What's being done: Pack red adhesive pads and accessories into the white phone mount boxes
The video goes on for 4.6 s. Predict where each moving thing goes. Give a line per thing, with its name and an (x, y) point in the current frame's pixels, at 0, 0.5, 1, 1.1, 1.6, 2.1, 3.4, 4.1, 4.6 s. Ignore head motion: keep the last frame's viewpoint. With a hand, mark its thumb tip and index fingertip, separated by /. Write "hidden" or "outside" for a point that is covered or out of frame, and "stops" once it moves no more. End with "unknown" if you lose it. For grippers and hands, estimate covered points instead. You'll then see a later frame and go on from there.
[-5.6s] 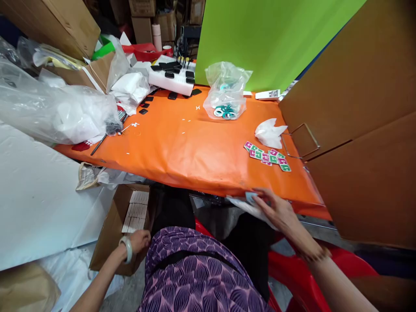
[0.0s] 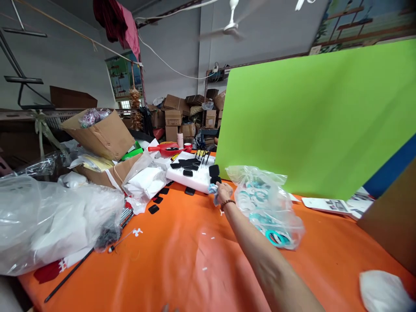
blue and white wiping cloth: (214, 192) (214, 252) hidden outside hidden hidden outside hidden hidden
black folding phone mount: (214, 174) (220, 225) outside outside hidden outside outside stops

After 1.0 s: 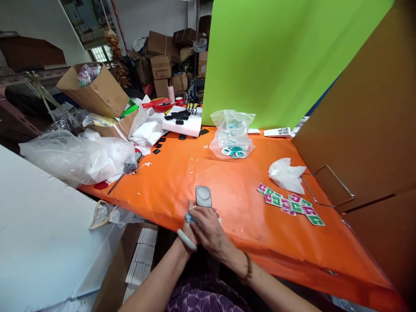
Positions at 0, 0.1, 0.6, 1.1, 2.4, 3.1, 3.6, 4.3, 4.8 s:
blue and white wiping cloth: (190, 217) (194, 215) (239, 242) (209, 236) (242, 183) hidden hidden hidden hidden
black folding phone mount: (203, 199) (207, 203) (214, 232) (202, 235) (229, 214) stops
black folding phone mount: hidden hidden hidden hidden hidden hidden hidden (193, 166) (204, 178)
black folding phone mount: hidden hidden hidden hidden hidden hidden (185, 126) (215, 181) (241, 200)
left hand: (192, 201)/(206, 207) (197, 208)/(209, 212) (206, 220)/(221, 233) (195, 212)/(202, 220) (187, 196)/(188, 193) unknown
right hand: (199, 218)/(193, 212) (197, 215)/(192, 213) (221, 218)/(222, 220) (211, 248)/(202, 237) (227, 169)/(223, 168) (179, 128)/(180, 123) (188, 130)/(185, 127) (232, 188)/(223, 185) (267, 215)/(253, 208)

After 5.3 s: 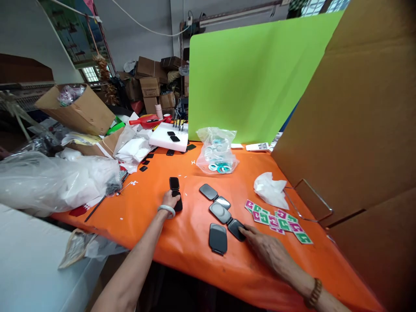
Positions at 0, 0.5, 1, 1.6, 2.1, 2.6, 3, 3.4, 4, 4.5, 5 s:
blue and white wiping cloth: hidden hidden (215, 272) (189, 282) outside outside outside (252, 303) (252, 237) (268, 253) (287, 271)
black folding phone mount: (176, 193) (193, 265) (190, 271) (185, 286) (198, 292) (231, 280) (256, 274) (254, 259) (234, 252) stops
black folding phone mount: (228, 221) (229, 221) (229, 221) (229, 221) (229, 221) (229, 221) (229, 221) (229, 221) (229, 219) (235, 221) (246, 238)
left hand: (182, 197)/(180, 194) (183, 234)/(199, 245) (180, 246)/(198, 266) (186, 256)/(191, 264) (211, 277)/(208, 264) (221, 249)/(220, 250) (226, 253)/(226, 234) (227, 253)/(224, 237) (231, 252)/(232, 241) (224, 235)/(226, 226) (234, 210)/(237, 208)
right hand: (257, 237)/(241, 229) (188, 227)/(182, 225) (197, 244)/(206, 253) (196, 301)/(182, 282) (209, 272)/(208, 264) (236, 280)/(234, 277) (259, 273)/(264, 272) (251, 263)/(252, 269) (243, 237)/(245, 231) (245, 226)/(250, 228) (259, 245)/(260, 247)

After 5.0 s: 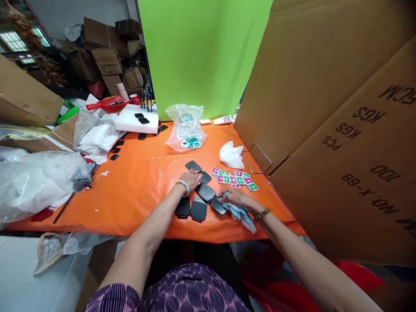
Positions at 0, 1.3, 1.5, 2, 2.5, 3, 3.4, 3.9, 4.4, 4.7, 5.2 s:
blue and white wiping cloth: (239, 213) (181, 200) (209, 240) (164, 243) (206, 255) (193, 243) (218, 266) (235, 220) (209, 185) (215, 186) (198, 216)
black folding phone mount: (212, 198) (182, 239) (181, 241) (161, 245) (184, 232) (188, 242) (198, 235) (217, 204) stops
black folding phone mount: (198, 171) (198, 171) (198, 171) (198, 171) (198, 171) (198, 171) (198, 171) (198, 171) (197, 173) (196, 174) (170, 201)
left hand: (202, 179)/(205, 177) (171, 224)/(189, 234) (171, 223)/(192, 241) (157, 222)/(157, 232) (178, 231)/(184, 230) (195, 245)/(196, 240) (199, 238)/(199, 233) (200, 227)/(205, 210) (207, 220)/(207, 206) (188, 203)/(188, 195) (162, 190)/(173, 191)
right hand: (220, 201)/(221, 202) (179, 201)/(177, 202) (185, 206)/(185, 214) (163, 268)/(158, 250) (186, 226)/(194, 230) (185, 224)/(187, 230) (204, 232)/(202, 228) (220, 203)/(222, 198) (202, 182)/(205, 175) (203, 183)/(207, 178) (185, 199)/(188, 198)

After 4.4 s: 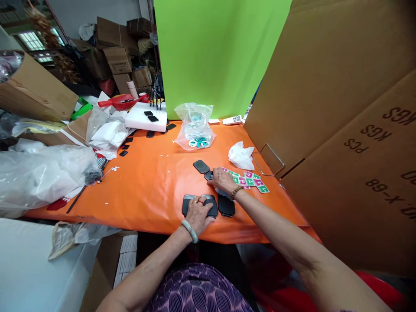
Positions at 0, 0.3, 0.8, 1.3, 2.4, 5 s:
blue and white wiping cloth: (218, 184) (224, 185) (208, 214) (182, 199) (159, 271) (169, 132)
black folding phone mount: (205, 171) (205, 172) (179, 197) (184, 235) (153, 255) (175, 202)
left hand: (215, 218)/(216, 205) (197, 200)/(197, 192) (172, 186)/(182, 187) (171, 210)/(193, 213) (143, 239)/(151, 246) (151, 196)/(148, 189)
right hand: (211, 180)/(214, 173) (212, 182)/(216, 176) (194, 196)/(197, 195) (177, 197)/(178, 199) (159, 268)/(150, 265) (162, 127)/(162, 124)

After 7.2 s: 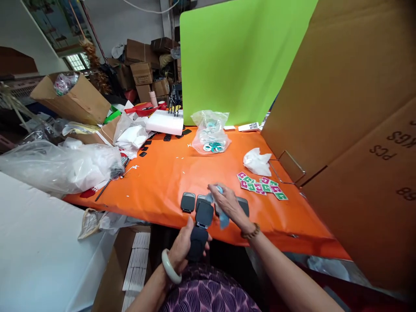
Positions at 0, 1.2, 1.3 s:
blue and white wiping cloth: (221, 210) (217, 265) (217, 260)
black folding phone mount: (201, 227) (196, 239) (195, 233)
left hand: (191, 215)/(209, 236) (190, 224)/(205, 226) (198, 233)/(203, 227)
right hand: (207, 190)/(205, 197) (198, 241)/(201, 252) (198, 238)/(205, 242)

